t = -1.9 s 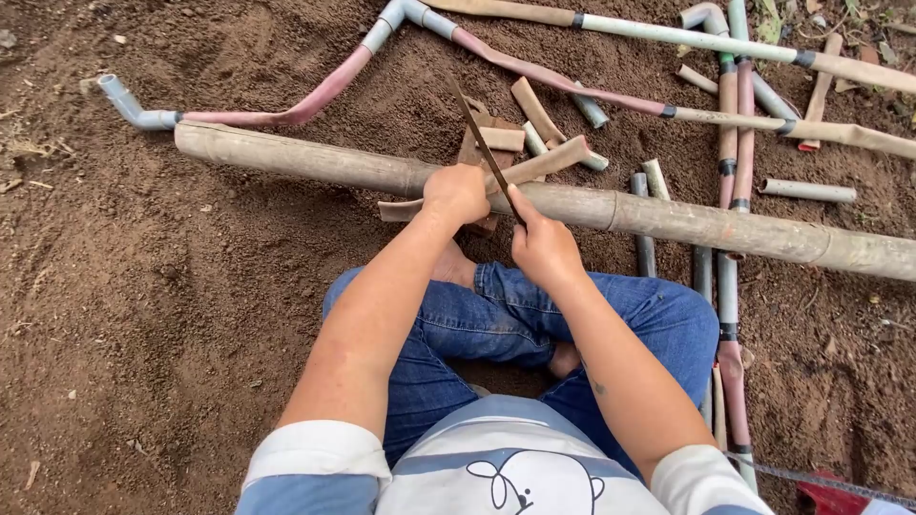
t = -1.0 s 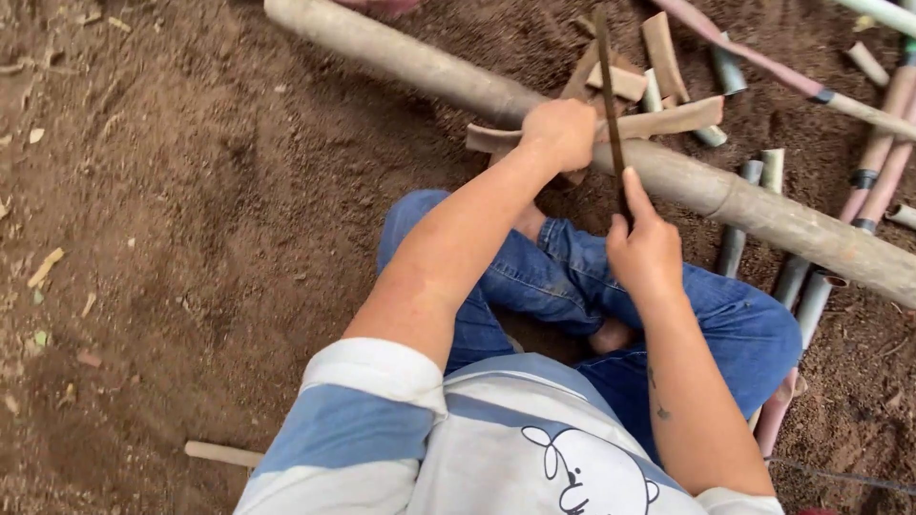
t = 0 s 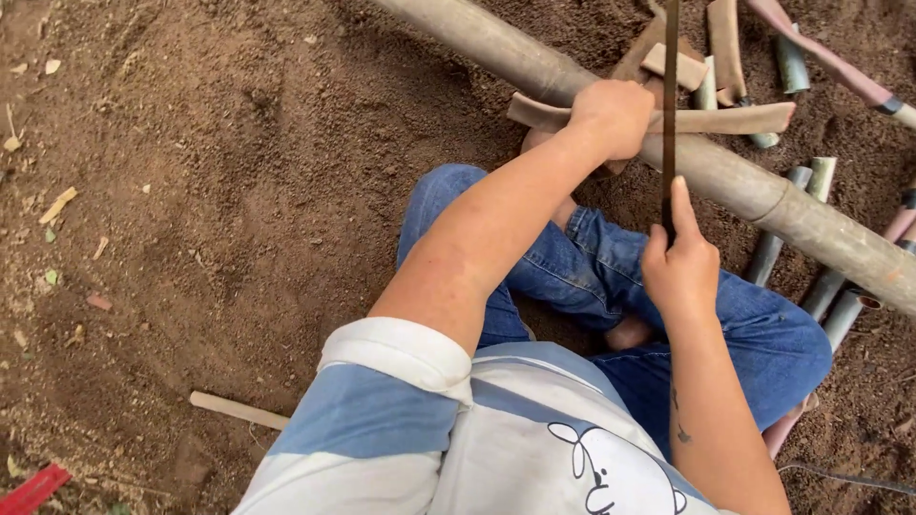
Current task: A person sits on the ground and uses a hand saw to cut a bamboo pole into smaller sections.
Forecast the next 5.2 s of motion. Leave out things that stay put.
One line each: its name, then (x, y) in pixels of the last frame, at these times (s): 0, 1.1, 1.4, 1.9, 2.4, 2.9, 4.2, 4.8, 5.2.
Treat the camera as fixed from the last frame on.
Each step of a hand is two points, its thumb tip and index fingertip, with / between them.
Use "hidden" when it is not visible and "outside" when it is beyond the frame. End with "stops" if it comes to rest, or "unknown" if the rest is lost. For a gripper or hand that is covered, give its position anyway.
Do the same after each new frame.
hand saw with black handle: (670, 122) (655, 140) (654, 104) (657, 103) (658, 96) (658, 90) (658, 181) (654, 174) (652, 174)
flattened tan hose piece: (655, 122) (633, 137) (631, 140) (634, 138) (636, 139) (637, 140) (634, 169) stops
left hand: (620, 138)/(619, 133) (607, 146)/(602, 144) (606, 149)/(602, 144) (610, 148)/(604, 143) (615, 150)/(604, 142) (618, 150)/(610, 143) (617, 179)/(608, 169) stops
right hand: (659, 235)/(682, 182) (658, 245)/(668, 196) (651, 205)/(662, 150) (659, 202)/(669, 148) (660, 195)/(668, 141) (664, 190)/(670, 140) (661, 271)/(668, 223) (656, 260)/(664, 217) (653, 263)/(661, 218)

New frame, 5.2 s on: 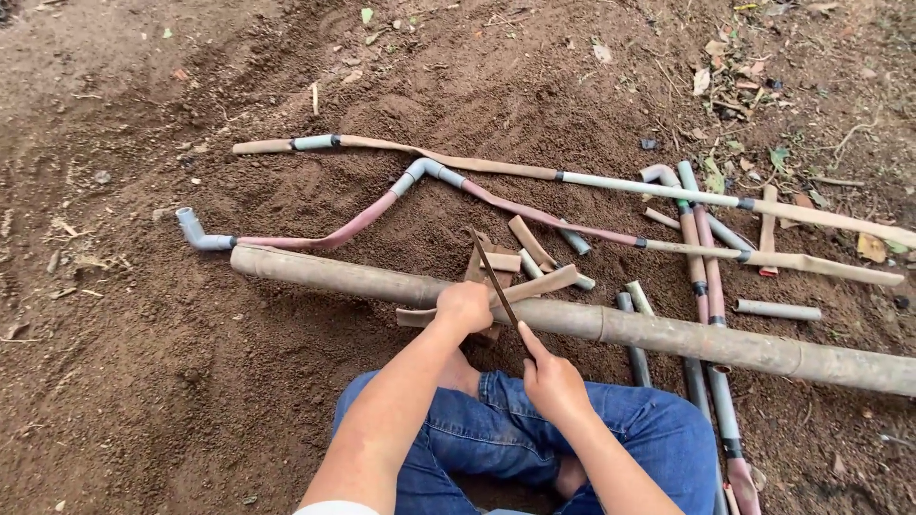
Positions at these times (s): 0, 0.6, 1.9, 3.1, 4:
hand saw with black handle: (502, 299) (502, 305) (528, 281) (499, 271) (496, 288)
flattened tan hose piece: (491, 300) (485, 298) (481, 284) stops
left hand: (486, 313)/(477, 308) (479, 311)/(472, 306) (473, 298)/(472, 287) (478, 266)/(470, 285) (473, 269)/(469, 282)
right hand: (536, 361)/(526, 326) (535, 366)/(526, 331) (533, 361)/(545, 319) (522, 342)/(516, 321) (521, 351)/(516, 326)

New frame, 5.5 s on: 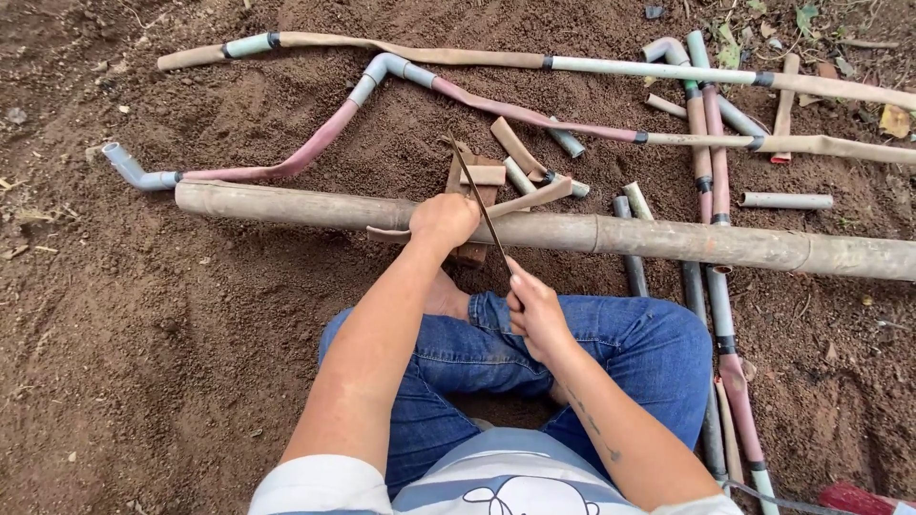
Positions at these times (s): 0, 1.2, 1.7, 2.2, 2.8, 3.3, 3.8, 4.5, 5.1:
hand saw with black handle: (485, 217) (486, 218) (494, 233) (485, 221) (489, 222) (489, 222) (487, 219) (482, 204) (477, 194)
right hand: (516, 278)/(509, 256) (513, 272)/(506, 252) (528, 299)/(519, 276) (516, 280)/(510, 261) (523, 282)/(512, 262) (521, 286)/(513, 264) (518, 282)/(510, 261) (510, 262)/(502, 244) (502, 244)/(496, 227)

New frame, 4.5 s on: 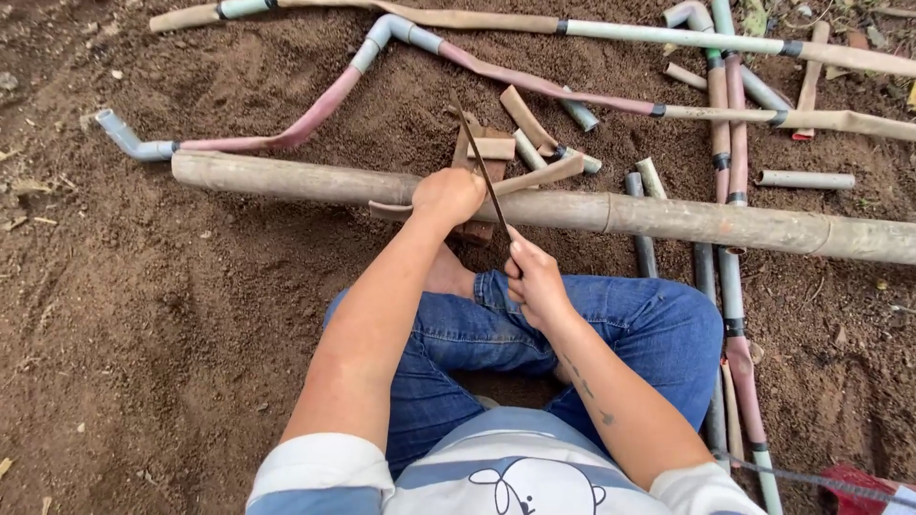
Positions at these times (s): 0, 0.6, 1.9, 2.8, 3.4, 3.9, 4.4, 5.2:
hand saw with black handle: (488, 185) (483, 175) (495, 211) (492, 219) (493, 208) (490, 200) (487, 200) (496, 219)
flattened tan hose piece: (482, 192) (481, 193) (485, 211) stops
left hand: (469, 188)/(460, 197) (470, 186)/(461, 199) (477, 209)/(468, 218) stops
right hand: (516, 245)/(508, 226) (508, 227)/(502, 209) (522, 274)/(511, 253) (516, 270)/(506, 251) (512, 244)/(505, 229) (510, 235)/(503, 221) (510, 240)/(503, 224) (520, 272)/(512, 254)

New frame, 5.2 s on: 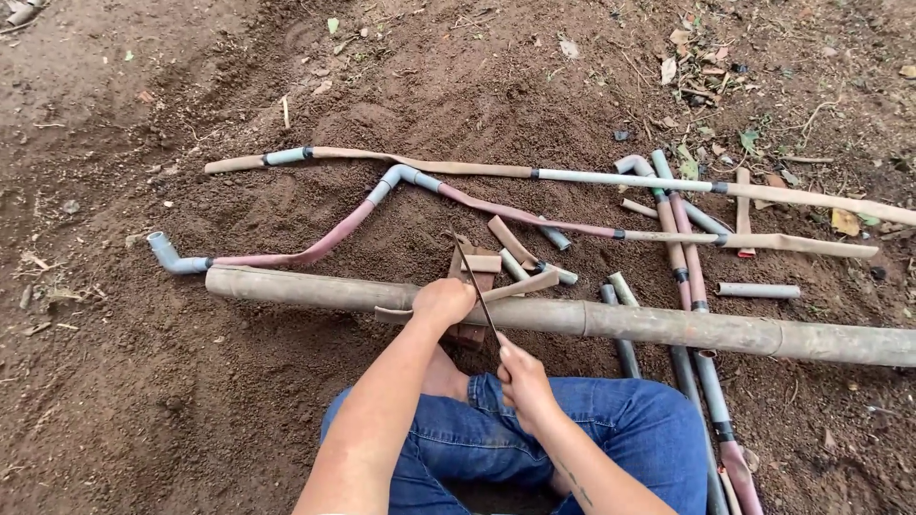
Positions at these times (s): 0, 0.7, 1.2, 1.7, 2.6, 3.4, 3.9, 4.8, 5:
hand saw with black handle: (482, 303) (484, 294) (474, 274) (470, 279) (468, 273) (477, 279) (474, 263) (461, 264) (465, 273)
flattened tan hose piece: (472, 299) (477, 296) (476, 292) (469, 295) (472, 290) (468, 284) (465, 279) stops
left hand: (461, 294)/(454, 303) (469, 294)/(460, 306) (467, 283)/(459, 293) (451, 292)/(442, 304) (446, 324)/(429, 314) (443, 309)/(435, 297) (446, 290)/(443, 289) stops
right hand: (507, 351)/(500, 335) (511, 341)/(499, 324) (499, 320)/(496, 304) (500, 324)/(494, 308) (500, 335)/(496, 319) (507, 338)/(508, 304) (506, 326)/(500, 289) (489, 305)/(479, 275) (494, 323)/(484, 287)

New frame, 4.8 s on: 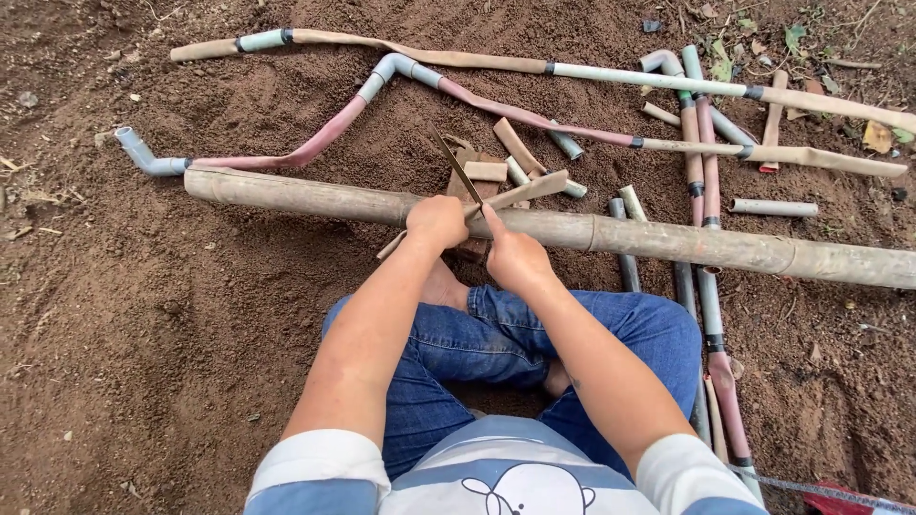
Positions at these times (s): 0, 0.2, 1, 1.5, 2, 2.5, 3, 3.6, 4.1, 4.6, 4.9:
hand saw with black handle: (474, 193) (478, 203) (481, 202) (477, 206) (472, 208) (471, 219) (482, 190) (463, 213) (465, 231) (453, 215) (456, 213)
flattened tan hose piece: (469, 212) (469, 213) (474, 217) (470, 218) (465, 208) (456, 211) (451, 182) (438, 199) (438, 206) stops
left hand: (455, 224)/(448, 224) (456, 224)/(447, 221) (467, 203)/(457, 213) (463, 204)/(460, 218) (453, 205)/(449, 215) (443, 201)/(439, 211) (446, 169)/(416, 180) (428, 198)/(416, 201) (428, 197)/(428, 205) (435, 205)/(429, 231) (434, 199)/(431, 209)
right hand: (501, 239)/(492, 206) (505, 257)/(497, 220) (500, 264)/(498, 227) (501, 260)/(495, 227) (503, 270)/(495, 232) (501, 286)/(490, 240) (493, 281)/(495, 224) (486, 273)/(478, 228) (504, 309)/(493, 266) (492, 280)/(480, 242) (494, 281)/(484, 243)

